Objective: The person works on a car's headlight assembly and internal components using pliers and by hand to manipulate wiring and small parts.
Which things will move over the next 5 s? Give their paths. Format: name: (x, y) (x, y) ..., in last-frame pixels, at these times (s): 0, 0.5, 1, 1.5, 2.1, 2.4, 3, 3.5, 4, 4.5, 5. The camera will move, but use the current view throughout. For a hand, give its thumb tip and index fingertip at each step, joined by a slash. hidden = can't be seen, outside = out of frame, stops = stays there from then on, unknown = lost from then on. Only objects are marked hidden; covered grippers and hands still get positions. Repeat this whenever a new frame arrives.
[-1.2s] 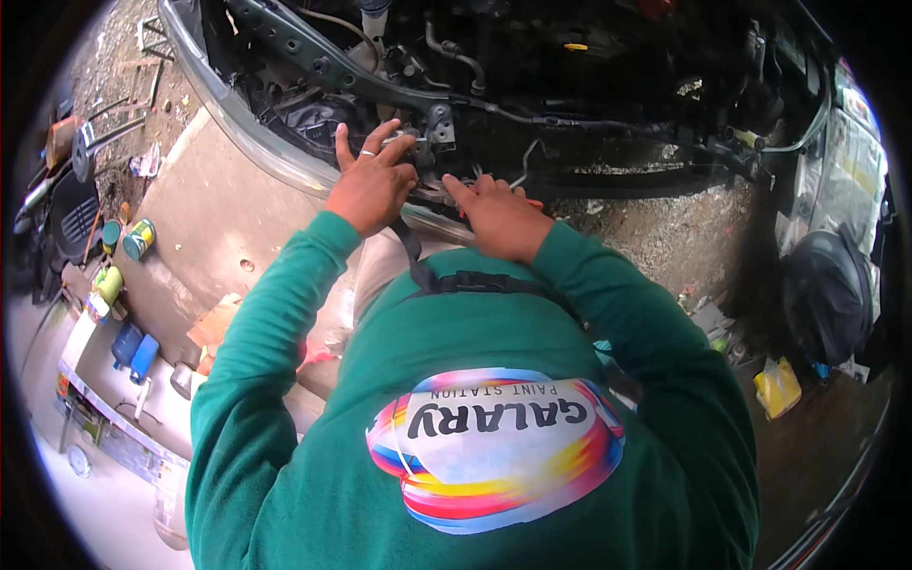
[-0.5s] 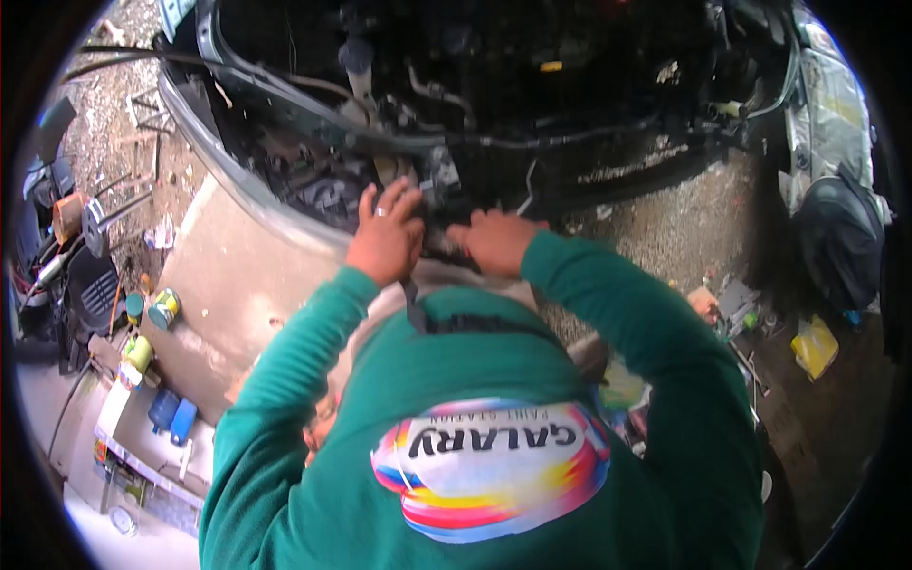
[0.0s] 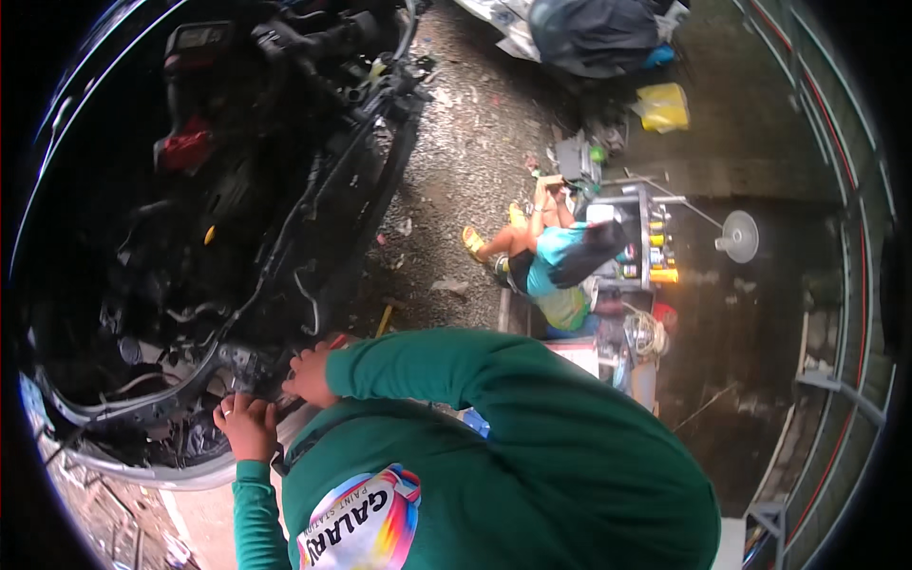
red-handled pliers: (314, 361) (307, 371) (319, 353) (313, 366) (295, 367) (296, 361) (292, 348) (306, 353) (291, 365) (280, 370) (295, 345)
left hand: (272, 411)/(265, 410) (268, 412)/(263, 412) (275, 418)/(271, 409) (277, 420)/(273, 410) (277, 419)/(274, 411) (280, 421)/(276, 411) (280, 423)/(273, 404) (278, 415)/(275, 407) (268, 405)/(269, 398) (271, 401)/(267, 397) (253, 422)/(244, 409)
right hand: (318, 400)/(298, 390) (302, 407)/(290, 395) (311, 388)/(301, 379) (319, 379)/(288, 385) (305, 371)/(280, 392) (305, 371)/(281, 388) (309, 370)/(287, 385) (311, 386)/(280, 376) (296, 397)/(271, 382) (289, 400)/(278, 384) (306, 360)/(278, 365)

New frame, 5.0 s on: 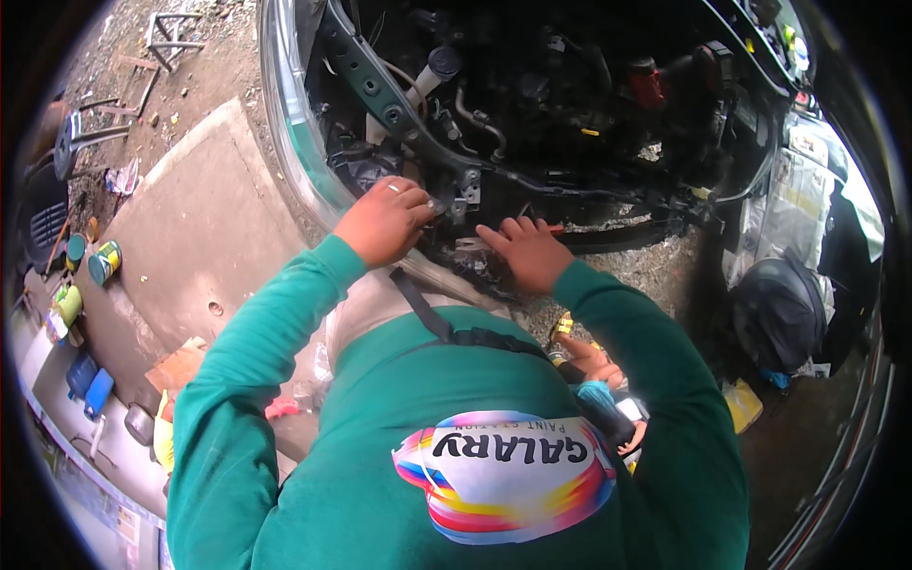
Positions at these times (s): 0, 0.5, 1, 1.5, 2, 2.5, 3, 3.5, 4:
red-handled pliers: (513, 241) (506, 239) (501, 240) (501, 239) (506, 227) (505, 247) (498, 237) (515, 241) (522, 304)
left hand: (416, 231)/(427, 216) (394, 258)/(412, 229) (399, 254)/(415, 225) (401, 255)/(417, 225) (402, 256)/(418, 224) (406, 260)/(421, 227) (408, 258)/(424, 228) (380, 355)/(370, 255) unknown
right hand: (504, 257)/(479, 231) (485, 257)/(458, 225) (482, 255)/(452, 223) (480, 249)/(451, 222) (483, 243)/(453, 216) (487, 253)/(454, 226) (477, 248)/(452, 222) (509, 256)/(504, 239) (510, 300)/(508, 290)

